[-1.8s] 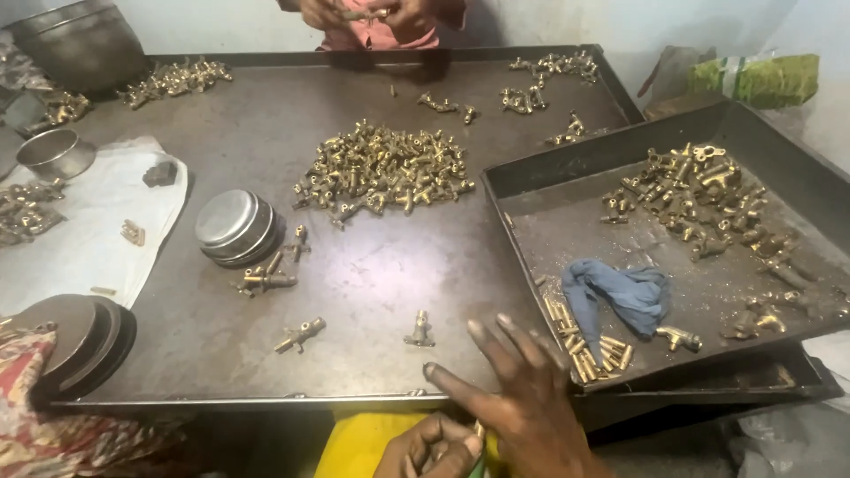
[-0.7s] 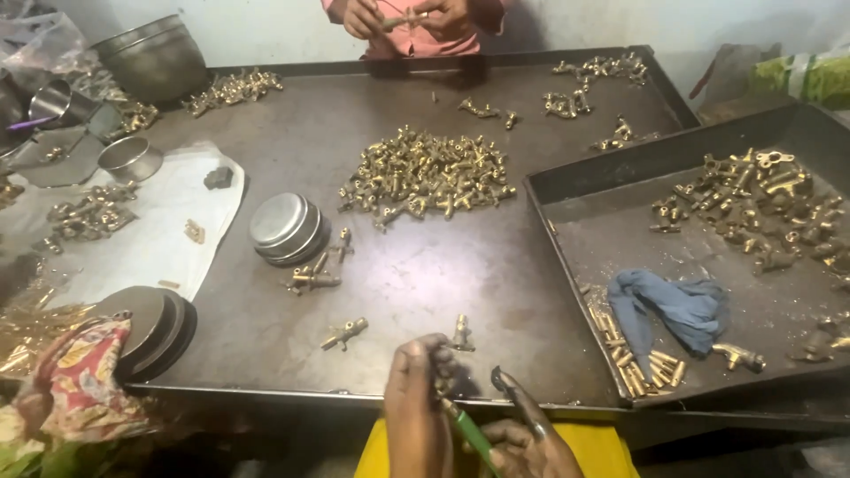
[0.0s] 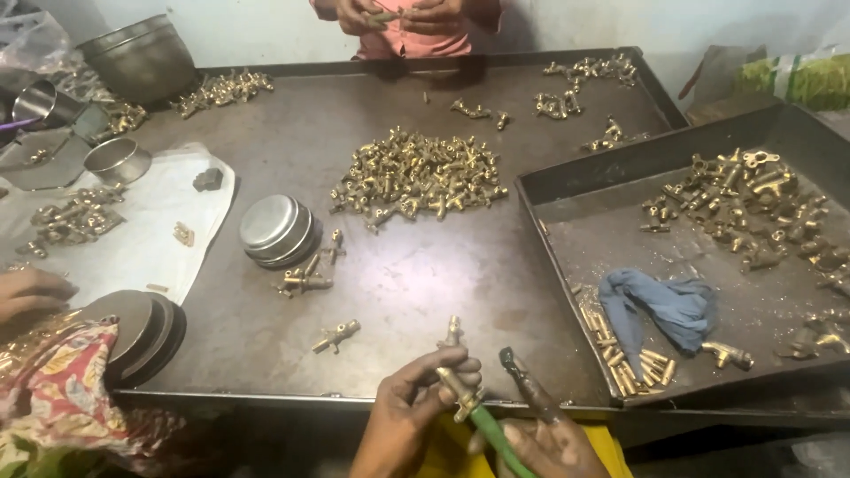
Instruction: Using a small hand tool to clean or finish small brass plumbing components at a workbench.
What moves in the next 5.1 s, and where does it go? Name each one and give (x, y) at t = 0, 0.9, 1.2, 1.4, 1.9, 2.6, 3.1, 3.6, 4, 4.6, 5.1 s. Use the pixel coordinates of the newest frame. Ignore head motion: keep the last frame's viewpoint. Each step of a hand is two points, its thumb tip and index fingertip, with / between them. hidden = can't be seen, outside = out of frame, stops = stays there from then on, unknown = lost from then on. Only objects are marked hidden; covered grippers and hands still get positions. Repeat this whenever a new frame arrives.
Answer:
green-handled hand tool: (491, 433) (505, 418) (499, 434) (502, 414) (498, 413) (504, 424) (507, 420) (516, 426) (516, 429) (500, 439) (502, 428)
brass valve fitting: (458, 392) (462, 384) (465, 397) (460, 377) (457, 377) (408, 352) (425, 368) (429, 370) (434, 372) (465, 406) (461, 391)
left hand: (454, 384)/(460, 349) (452, 384)/(450, 344) (463, 394)/(468, 366) (455, 373)/(454, 345) (453, 378)/(454, 349) (400, 352)/(397, 324) (420, 365)/(415, 337) (423, 368)/(419, 339) (428, 373)/(424, 341) (460, 403)/(462, 376) (453, 389)/(452, 360)
right hand: (509, 429)/(505, 376) (510, 428)/(529, 360) (513, 433)/(490, 397) (503, 417)/(533, 353) (499, 415)/(527, 351) (514, 417)/(508, 388) (525, 424)/(545, 357) (535, 413)/(510, 422) (543, 423)/(512, 417) (510, 423)/(517, 358) (521, 423)/(514, 395)

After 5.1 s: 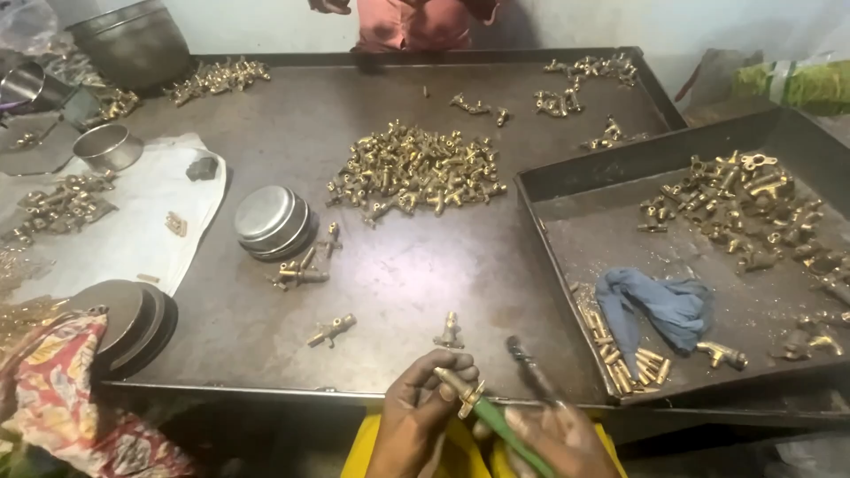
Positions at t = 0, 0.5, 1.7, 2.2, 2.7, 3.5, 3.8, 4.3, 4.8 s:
green-handled hand tool: (499, 425) (498, 422) (525, 415) (531, 406) (521, 426) (505, 429) (499, 428) (523, 407) (543, 400)
brass valve fitting: (460, 388) (458, 382) (430, 363) (435, 365) (442, 370) (465, 399) (456, 395) (238, 276) hidden
left hand: (452, 385)/(451, 357) (453, 382)/(452, 352) (422, 363)/(419, 334) (429, 365)/(425, 335) (437, 370)/(435, 339) (458, 398)/(457, 371) (452, 394)/(452, 365) (215, 339)/(215, 309) (436, 314)/(435, 298)
right hand: (518, 421)/(511, 392) (509, 411)/(506, 389) (539, 443)/(534, 399) (541, 419)/(558, 354) (534, 423)/(515, 379) (504, 435)/(524, 358) (489, 429)/(509, 340) (527, 411)/(542, 343) (547, 417)/(573, 348)

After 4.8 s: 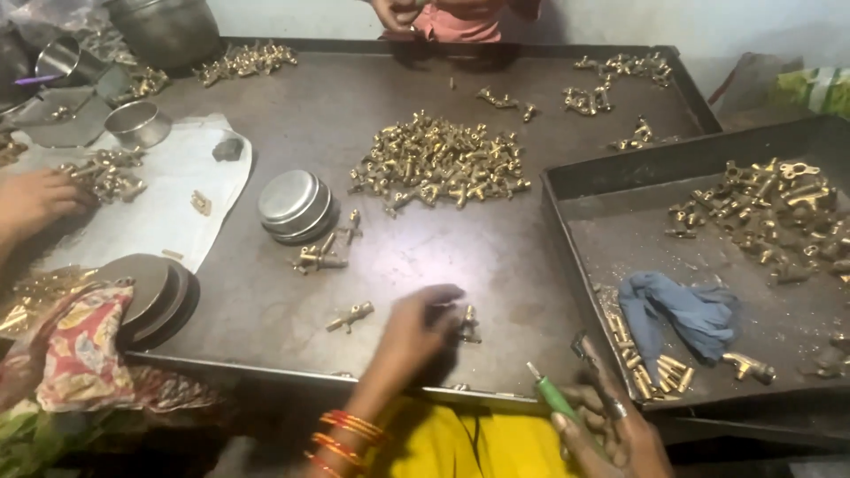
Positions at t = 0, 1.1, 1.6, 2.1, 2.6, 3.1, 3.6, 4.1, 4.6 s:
green-handled hand tool: (558, 401) (509, 400) (491, 417) (513, 454) (512, 462) (489, 424) (486, 416) (480, 420) (492, 409)
brass valve fitting: (469, 325) (434, 346) (444, 418) (466, 450) (469, 453) (445, 413) (427, 376) (450, 383) (454, 368)
left hand: (453, 309)/(452, 293) (450, 353)/(437, 326) (481, 406)/(481, 384) (508, 436)/(512, 440) (506, 439)/(513, 446) (484, 394)/(491, 390) (405, 327)/(428, 322) (431, 346)/(437, 338) (449, 362)/(450, 331)
right hand: (562, 418)/(591, 351) (520, 411)/(542, 338) (498, 436)/(514, 373) (470, 443)/(513, 337) (490, 405)/(477, 366) (507, 420)/(522, 345) (510, 434)/(529, 364) (506, 434)/(526, 360) (514, 432)/(523, 362)

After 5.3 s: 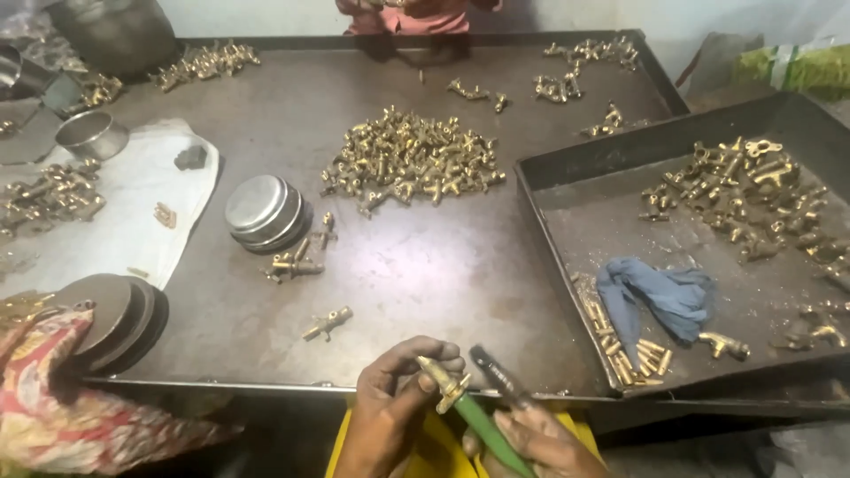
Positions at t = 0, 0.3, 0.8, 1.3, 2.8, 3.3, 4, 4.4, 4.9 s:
green-handled hand tool: (483, 426) (498, 423) (505, 415) (490, 409) (497, 405) (502, 419) (515, 401) (519, 346) (506, 326)
brass valve fitting: (444, 381) (389, 336) (446, 374) (453, 376) (421, 358) (454, 385) (215, 251) hidden hidden
left hand: (436, 376)/(440, 346) (378, 338)/(372, 304) (429, 366)/(425, 335) (452, 375)/(453, 347) (409, 355)/(406, 326) (451, 385)/(448, 355) (209, 300)/(215, 279) (349, 234)/(346, 220) (413, 205)/(412, 186)
right hand: (510, 422)/(491, 365) (524, 427)/(501, 423) (510, 431)/(552, 358) (504, 418)/(488, 407) (517, 417)/(535, 351) (498, 420)/(523, 348) (510, 406)/(527, 329) (517, 366)/(523, 294) (504, 342)/(514, 287)

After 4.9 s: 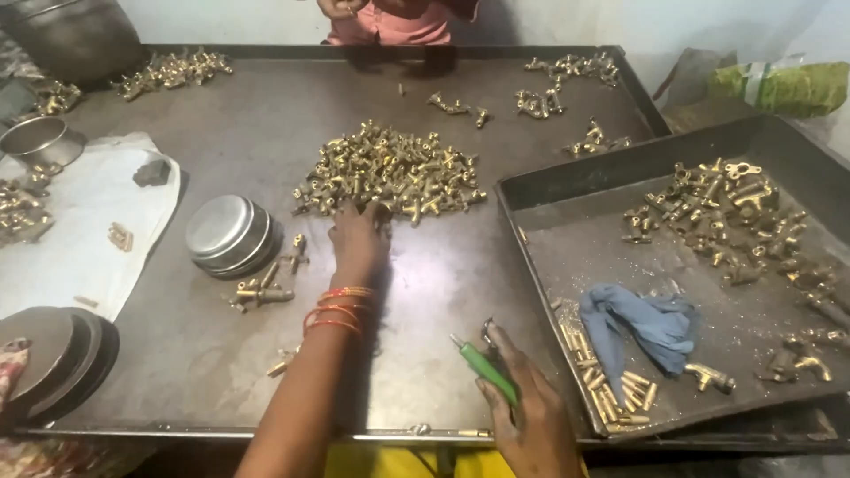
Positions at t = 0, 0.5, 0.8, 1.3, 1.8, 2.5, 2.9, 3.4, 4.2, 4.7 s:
green-handled hand tool: (486, 369) (486, 373) (492, 379) (484, 425) (477, 426) (462, 438) (453, 477) outside outside (466, 447)
brass valve fitting: hidden (412, 320) (414, 321) (419, 377) (419, 396) (416, 443) (416, 464) outside (421, 462) (405, 422)
left hand: (386, 225)/(385, 204) (403, 333)/(404, 329) (418, 327)/(404, 328) (418, 373)/(409, 356) (419, 393)/(414, 361) (452, 436)/(448, 407) (445, 451)/(452, 438) outside (459, 448)/(461, 436) (393, 390)/(409, 387)
right hand: (483, 385)/(495, 326) (486, 394)/(492, 330) (489, 396)/(504, 333) (480, 439)/(497, 365) (490, 439)/(477, 376) (466, 462)/(499, 372) outside/(459, 393) outside/(468, 410) (494, 459)/(494, 376) (482, 474)/(481, 427)

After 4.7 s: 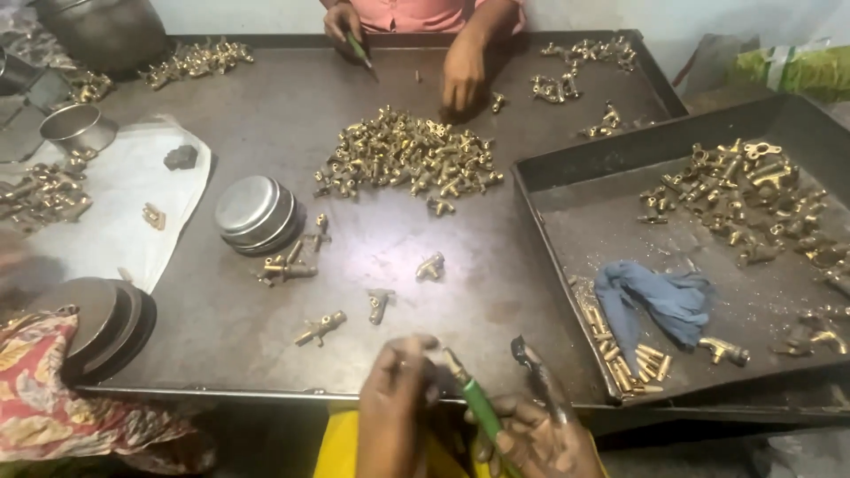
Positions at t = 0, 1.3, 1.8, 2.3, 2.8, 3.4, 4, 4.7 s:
green-handled hand tool: (482, 408) (490, 431) (494, 433) (504, 423) (498, 445) (492, 439) (505, 431) (491, 438)
brass valve fitting: (428, 378) (455, 384) (402, 343) (427, 365) (464, 405) (428, 367) (420, 373) (455, 405)
left hand: (417, 348)/(431, 348) (451, 380)/(457, 339) (391, 347)/(388, 309) (417, 365)/(414, 331) (457, 403)/(459, 370) (423, 378)/(421, 338) (406, 368)/(406, 331) (445, 401)/(446, 365)
right hand: (499, 430)/(497, 391) (509, 436)/(501, 375) (521, 446)/(517, 384) (515, 436)/(547, 361) (516, 450)/(495, 396) (516, 431)/(483, 397) (518, 440)/(543, 363) (507, 434)/(531, 367)

